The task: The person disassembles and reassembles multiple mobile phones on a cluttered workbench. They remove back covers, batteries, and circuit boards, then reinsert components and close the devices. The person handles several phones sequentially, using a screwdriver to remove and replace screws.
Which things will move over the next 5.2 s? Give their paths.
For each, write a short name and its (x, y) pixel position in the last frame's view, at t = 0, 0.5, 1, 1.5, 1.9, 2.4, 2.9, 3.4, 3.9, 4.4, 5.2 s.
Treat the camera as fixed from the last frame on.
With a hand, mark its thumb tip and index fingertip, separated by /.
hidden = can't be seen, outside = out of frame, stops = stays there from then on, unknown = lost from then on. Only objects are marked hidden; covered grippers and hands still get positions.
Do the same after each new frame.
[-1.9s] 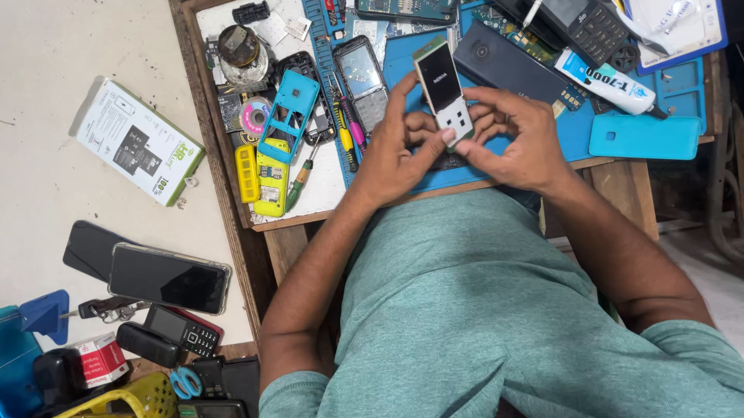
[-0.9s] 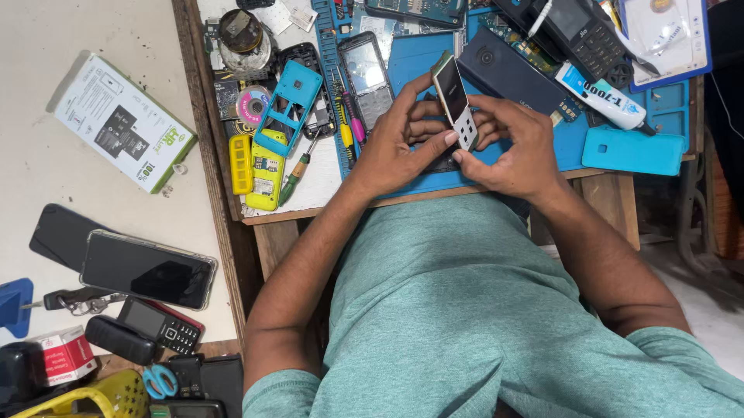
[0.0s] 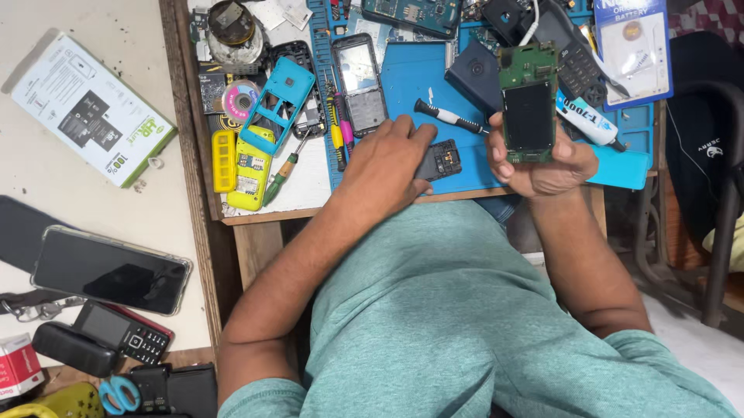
Nokia circuit board with screen and white keypad: (529, 104) (524, 99) (505, 101) (486, 98) (451, 140) (450, 171) (448, 173) (491, 138) (490, 137) (487, 141) (477, 135)
black inner phone frame: (430, 163) (428, 153) (426, 121) (437, 124) (421, 164) (400, 189) (403, 185) (449, 126) (460, 137) (466, 141) (443, 130)
left hand: (428, 193)/(433, 133) (430, 178)/(427, 139) (440, 115)/(443, 96) (428, 109)/(443, 84) (396, 100)/(454, 104) (399, 117)/(464, 140) (397, 97)/(472, 153) (460, 160)/(472, 100) (472, 176)/(472, 107) (480, 179)/(477, 109) (463, 171)/(469, 99)
right hand: (570, 150)/(499, 123) (565, 145)/(499, 117) (538, 149)/(487, 115) (505, 151)/(478, 105) (474, 177)/(468, 125) (480, 193)/(464, 145) (478, 194)/(459, 149) (502, 164)/(494, 116) (506, 165)/(503, 113) (497, 163)/(496, 114) (492, 161)/(492, 110)

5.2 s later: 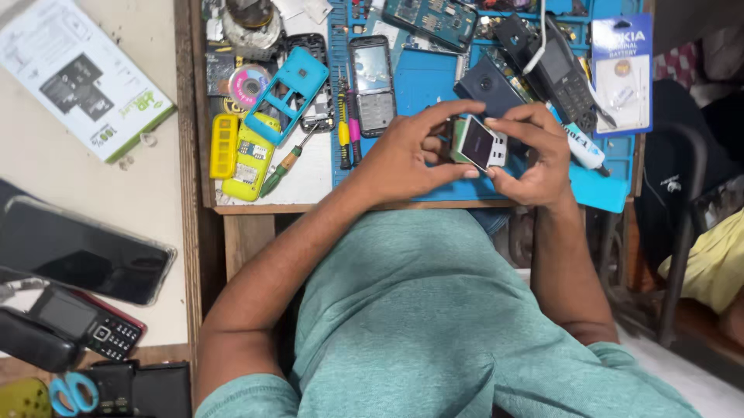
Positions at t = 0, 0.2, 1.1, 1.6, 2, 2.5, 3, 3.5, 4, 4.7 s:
Nokia circuit board with screen and white keypad: (480, 144) (492, 141) (601, 97) (569, 104) (540, 106) (522, 117) (454, 174) (453, 161) stops
black inner phone frame: (449, 137) (436, 137) (442, 108) (430, 116) (425, 119) (397, 94) (374, 76) (395, 94) (406, 99) (417, 117)
left hand: (467, 178)/(477, 109) (460, 172)/(467, 113) (427, 127)/(410, 118) (441, 140)/(436, 101) (416, 108)/(423, 93) (394, 87)/(388, 57) (372, 66)/(366, 44) (400, 89)/(386, 54) (411, 101)/(392, 50) (422, 121)/(410, 70)
right hand: (490, 171)/(493, 122) (484, 175)/(484, 127) (547, 139)/(556, 95) (525, 139)/(537, 95) (507, 145)/(522, 100) (492, 153)/(509, 106) (440, 197)/(436, 159) (433, 205)/(439, 154) (443, 160)/(448, 136) (435, 172)/(439, 164)

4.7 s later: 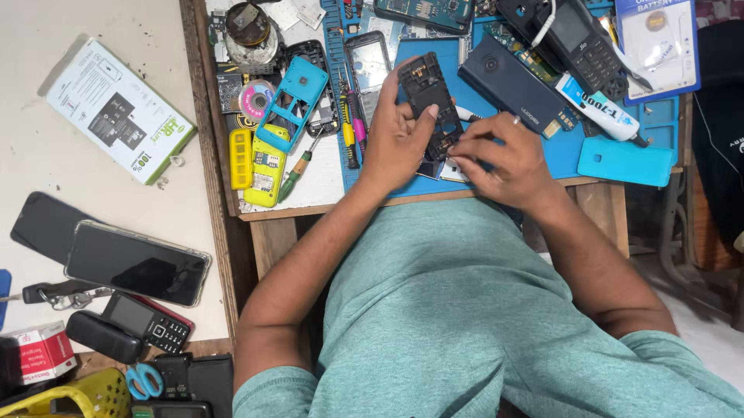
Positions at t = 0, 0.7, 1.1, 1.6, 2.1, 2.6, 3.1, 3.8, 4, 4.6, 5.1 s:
black inner phone frame: (430, 106) (475, 158) (476, 163) (474, 162) (474, 166) (474, 165) (473, 162) stops
tiny silver phone speaker: hidden hidden hidden hidden hidden (489, 124) (507, 124) (527, 102) (516, 109) (511, 108) (507, 108)
left hand: (436, 109)/(419, 59) (475, 164)/(480, 112) (477, 165)/(484, 115) (474, 166)/(480, 116) (476, 171)/(481, 120) (473, 170)/(479, 120) (473, 164)/(476, 113) stops
right hand: (454, 160)/(456, 151) (493, 126)/(506, 119) (484, 128)/(491, 120) (484, 127)/(491, 118) (490, 122)/(501, 118) (497, 123)/(499, 114) (508, 119)/(520, 111) (532, 101)/(529, 86) (525, 104)/(527, 94) (525, 106)/(523, 99) (510, 118)/(514, 100)

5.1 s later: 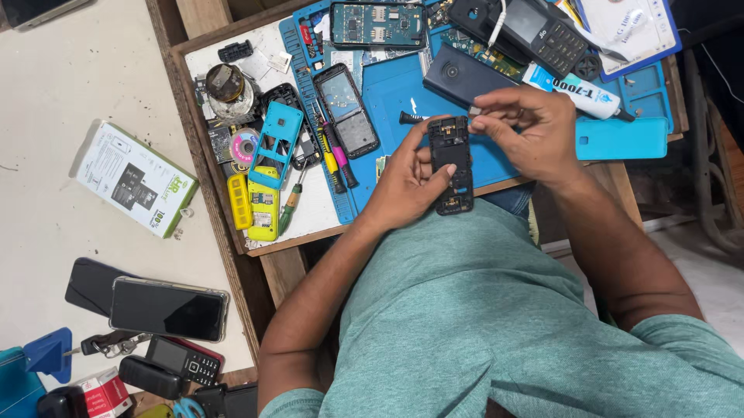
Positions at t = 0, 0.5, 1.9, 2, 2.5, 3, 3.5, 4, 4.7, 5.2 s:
black inner phone frame: (451, 165) (457, 170) (458, 173) (457, 173) (455, 170) (440, 163) (446, 162) (437, 132) (442, 163) (442, 165)
tiny silver phone speaker: (475, 110) (456, 131) (456, 129) (455, 130) (452, 127) (436, 121) stops
right hand: (480, 119)/(480, 101) (458, 141)/(457, 124) (466, 132)/(462, 120) (466, 133)/(462, 120) (471, 123)/(464, 113) (515, 367)/(490, 345) outside (435, 184)/(423, 172) (451, 139)/(442, 121) (450, 141)/(441, 122)

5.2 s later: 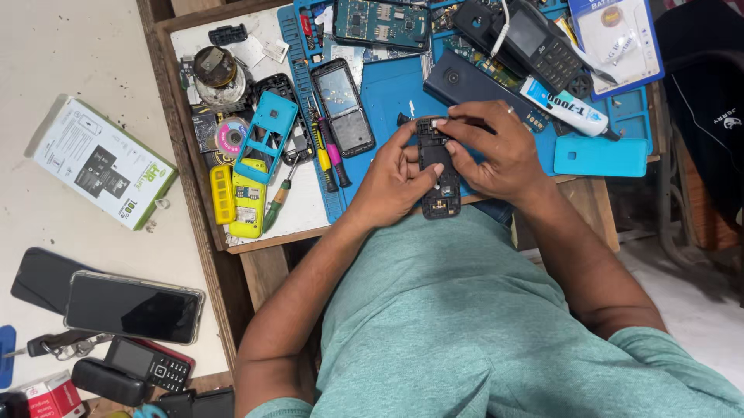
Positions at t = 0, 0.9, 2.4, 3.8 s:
right hand: (449, 143)/(442, 124) (448, 147)/(442, 125) (450, 150)/(442, 127) (464, 138)/(462, 118)

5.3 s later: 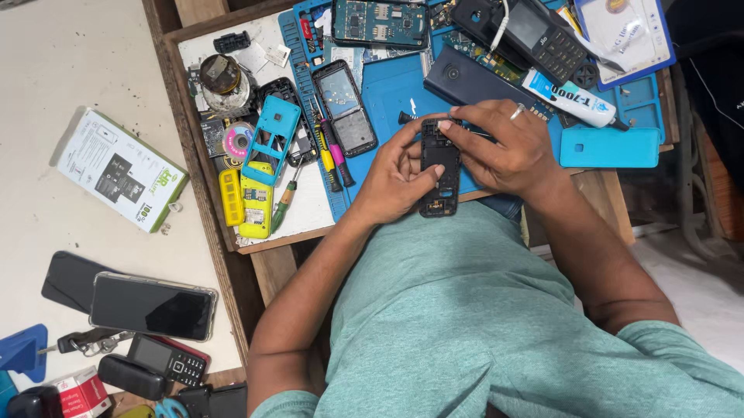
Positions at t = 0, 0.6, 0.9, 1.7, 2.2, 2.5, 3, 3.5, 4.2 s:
Nokia circuit board with screen and white keypad: hidden hidden hidden hidden (415, 176) (409, 176) (436, 154) (463, 121) (452, 135)
black inner phone frame: (439, 167) (439, 168) (439, 168) (436, 165) (359, 111) (349, 109) (353, 104) (379, 115) (381, 114)
tiny silver phone speaker: hidden hidden (441, 125) (438, 120) (342, 68) (333, 67) (332, 63) (360, 72) (362, 72)
left hand: (441, 170)/(443, 115) (439, 169)/(443, 116) (440, 170)/(444, 118) (437, 165)/(440, 113) (361, 113)/(347, 67) (350, 109)/(324, 66) (351, 107)/(325, 62) (375, 118)/(356, 72) (377, 118)/(357, 70)
right hand: (457, 144)/(443, 126) (454, 145)/(442, 127) (460, 142)/(445, 123) (474, 120)/(470, 110) (427, 201)/(425, 161) (411, 202)/(408, 161) (437, 176)/(440, 146) (464, 141)/(467, 110) (448, 155)/(462, 119)

